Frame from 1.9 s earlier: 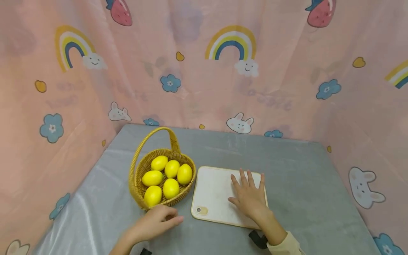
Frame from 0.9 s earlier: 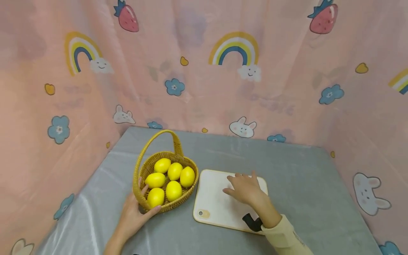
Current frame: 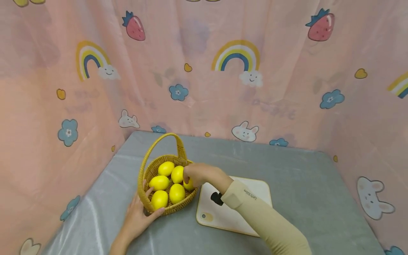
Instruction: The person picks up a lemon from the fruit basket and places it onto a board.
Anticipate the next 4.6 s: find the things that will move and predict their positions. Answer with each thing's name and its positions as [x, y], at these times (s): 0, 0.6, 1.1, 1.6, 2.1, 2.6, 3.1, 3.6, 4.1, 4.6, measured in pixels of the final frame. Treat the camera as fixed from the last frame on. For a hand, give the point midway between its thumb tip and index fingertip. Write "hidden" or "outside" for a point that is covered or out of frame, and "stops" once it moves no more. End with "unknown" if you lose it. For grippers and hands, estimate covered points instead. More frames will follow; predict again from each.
yellow lemon: [189, 182] [191, 182] [191, 182] [200, 175] [258, 181] [262, 190] [261, 189] stops
right hand: [197, 183] [194, 188] [196, 188] [204, 178] [256, 179] [260, 185] [258, 185] [235, 165] [191, 160] [182, 165]

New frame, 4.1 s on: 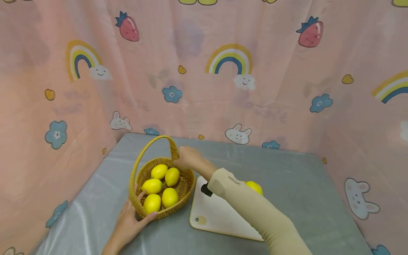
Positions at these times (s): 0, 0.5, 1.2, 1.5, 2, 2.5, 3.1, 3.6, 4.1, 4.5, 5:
yellow lemon: [172, 176] [171, 177] [171, 179] [171, 180] [171, 179] [187, 171] [224, 181] [233, 188] stops
right hand: [184, 162] [176, 168] [173, 173] [173, 177] [175, 181] [193, 173] [229, 183] [238, 190] [239, 192] [237, 192] [203, 170]

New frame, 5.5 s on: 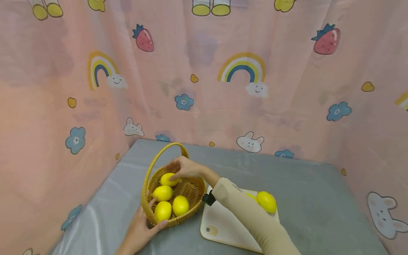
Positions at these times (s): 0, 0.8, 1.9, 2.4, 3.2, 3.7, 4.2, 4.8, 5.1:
yellow lemon: [169, 180] [169, 181] [172, 182] [171, 179] [206, 168] [221, 187] [225, 196] stops
right hand: [174, 173] [170, 174] [174, 183] [175, 179] [209, 168] [224, 185] [225, 195] stops

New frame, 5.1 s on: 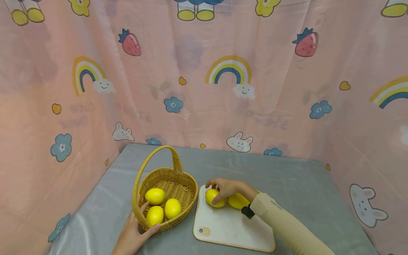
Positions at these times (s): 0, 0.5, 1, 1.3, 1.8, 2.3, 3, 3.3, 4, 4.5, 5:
yellow lemon: [173, 208] [173, 208] [173, 208] [173, 208] [173, 208] [173, 208] [173, 207] [173, 208] [172, 207] [173, 200] [197, 196]
right hand: [215, 195] [213, 195] [213, 195] [215, 192] [213, 189] [188, 175] [172, 200] [172, 206] [175, 207] [176, 199] [199, 194]

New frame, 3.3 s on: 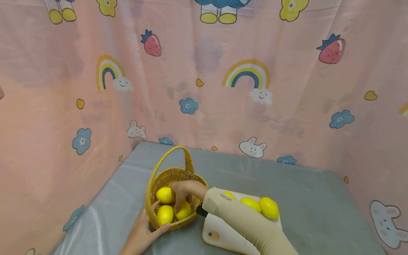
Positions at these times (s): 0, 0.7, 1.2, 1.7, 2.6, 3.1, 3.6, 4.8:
yellow lemon: [183, 210] [182, 208] [184, 201] [209, 199] [271, 232] [276, 236] [276, 234] [274, 230]
right hand: [182, 207] [185, 209] [187, 200] [211, 198] [271, 230] [276, 234] [275, 232] [237, 209]

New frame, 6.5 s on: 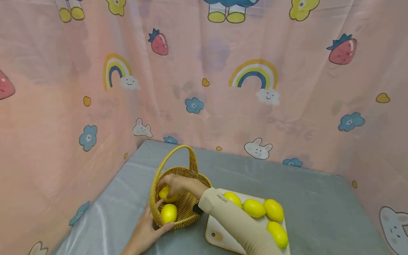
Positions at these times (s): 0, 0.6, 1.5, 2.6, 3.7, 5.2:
yellow lemon: [169, 194] [167, 194] [172, 190] [221, 205] [252, 235] [254, 239]
right hand: [169, 193] [170, 195] [174, 190] [222, 202] [253, 235] [209, 196]

